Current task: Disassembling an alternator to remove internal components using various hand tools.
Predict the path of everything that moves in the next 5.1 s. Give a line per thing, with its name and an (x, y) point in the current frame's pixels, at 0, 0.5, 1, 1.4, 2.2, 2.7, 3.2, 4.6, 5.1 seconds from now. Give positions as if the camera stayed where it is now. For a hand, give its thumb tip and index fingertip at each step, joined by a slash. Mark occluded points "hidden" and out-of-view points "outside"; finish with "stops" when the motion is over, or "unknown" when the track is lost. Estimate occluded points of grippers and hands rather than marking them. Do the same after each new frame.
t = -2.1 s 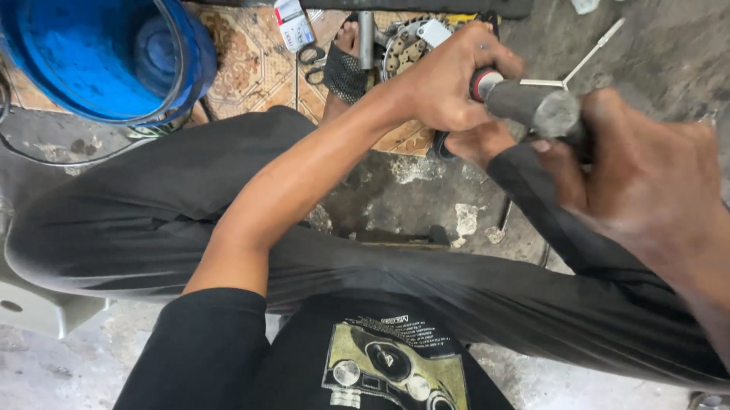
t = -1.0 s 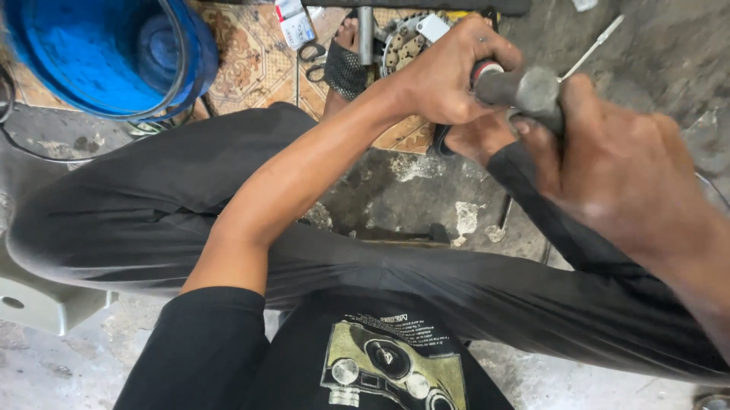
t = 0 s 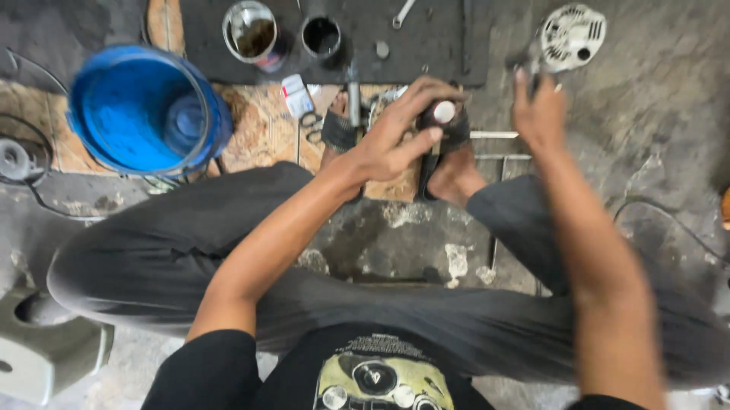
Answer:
red and gray handled screwdriver: (443, 114) (438, 132) (454, 130) (426, 135) (431, 134) (452, 122) (430, 121) (444, 117) (425, 131)
small steel hammer: (529, 68) (504, 101) (500, 103) (497, 104) (487, 99) (486, 96) (483, 96) (481, 101) (482, 104)
left hand: (439, 136)/(464, 102) (476, 153)/(469, 131) (457, 146)/(474, 115) (465, 159)/(459, 133) (465, 160)/(470, 122) (455, 145)/(475, 111) (472, 145)/(452, 120) (456, 145)/(467, 114) (468, 150)/(456, 132)
right hand: (522, 75)/(532, 82) (501, 102)/(503, 115) (499, 105)/(502, 116) (497, 105)/(501, 117) (485, 106)/(495, 113) (483, 108)/(494, 113) (483, 109)/(493, 114) (480, 109)/(490, 114) (477, 111)/(492, 113)

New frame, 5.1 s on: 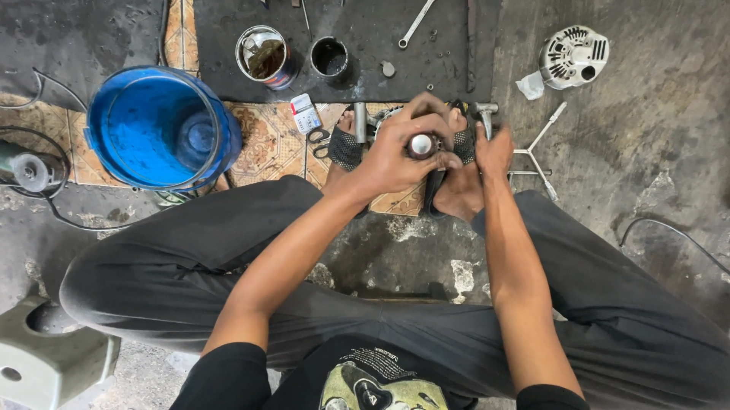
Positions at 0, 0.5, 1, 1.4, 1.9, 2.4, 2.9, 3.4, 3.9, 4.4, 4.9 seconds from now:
red and gray handled screwdriver: (421, 146) (453, 151) (422, 146) (453, 149) (426, 129) (429, 150) (444, 155) (438, 129) (401, 83) (363, 62) (345, 80)
left hand: (463, 166)/(451, 148) (459, 171)/(470, 134) (457, 170)/(454, 151) (462, 170)/(462, 132) (460, 165)/(465, 117) (464, 173)/(457, 146) (428, 173)/(458, 134) (445, 158)/(448, 114) (424, 110)/(410, 64) (365, 63)/(349, 41) (322, 67)/(321, 70)
right hand: (481, 121)/(497, 123) (481, 121)/(496, 124) (482, 120)/(497, 123) (480, 120)/(495, 124) (481, 121)/(495, 123) (481, 123)/(495, 125) (480, 122)/(496, 127) (479, 124)/(495, 128) (461, 101)/(456, 83) (432, 118)/(420, 109) (488, 96)/(483, 89)

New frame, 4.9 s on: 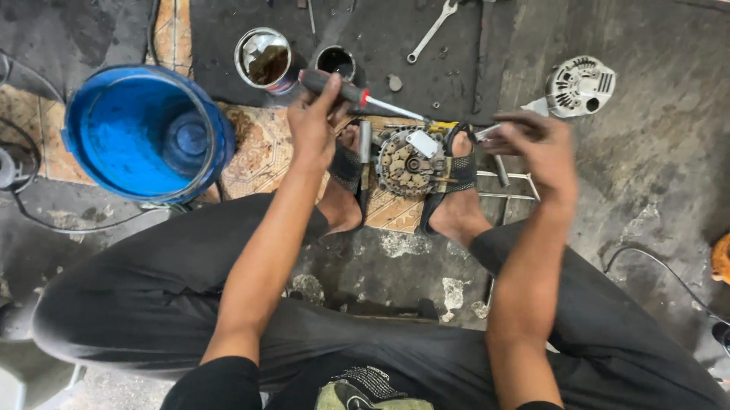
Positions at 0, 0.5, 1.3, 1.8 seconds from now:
red and gray handled screwdriver: (356, 97) (371, 102) (354, 82) (362, 85)
left hand: (333, 83)/(331, 83) (360, 88)/(347, 89) (319, 67)/(310, 47) (328, 75)/(315, 53)
right hand: (504, 129)/(499, 120) (444, 139)/(447, 133) (465, 133)/(473, 117) (483, 133)/(493, 123)

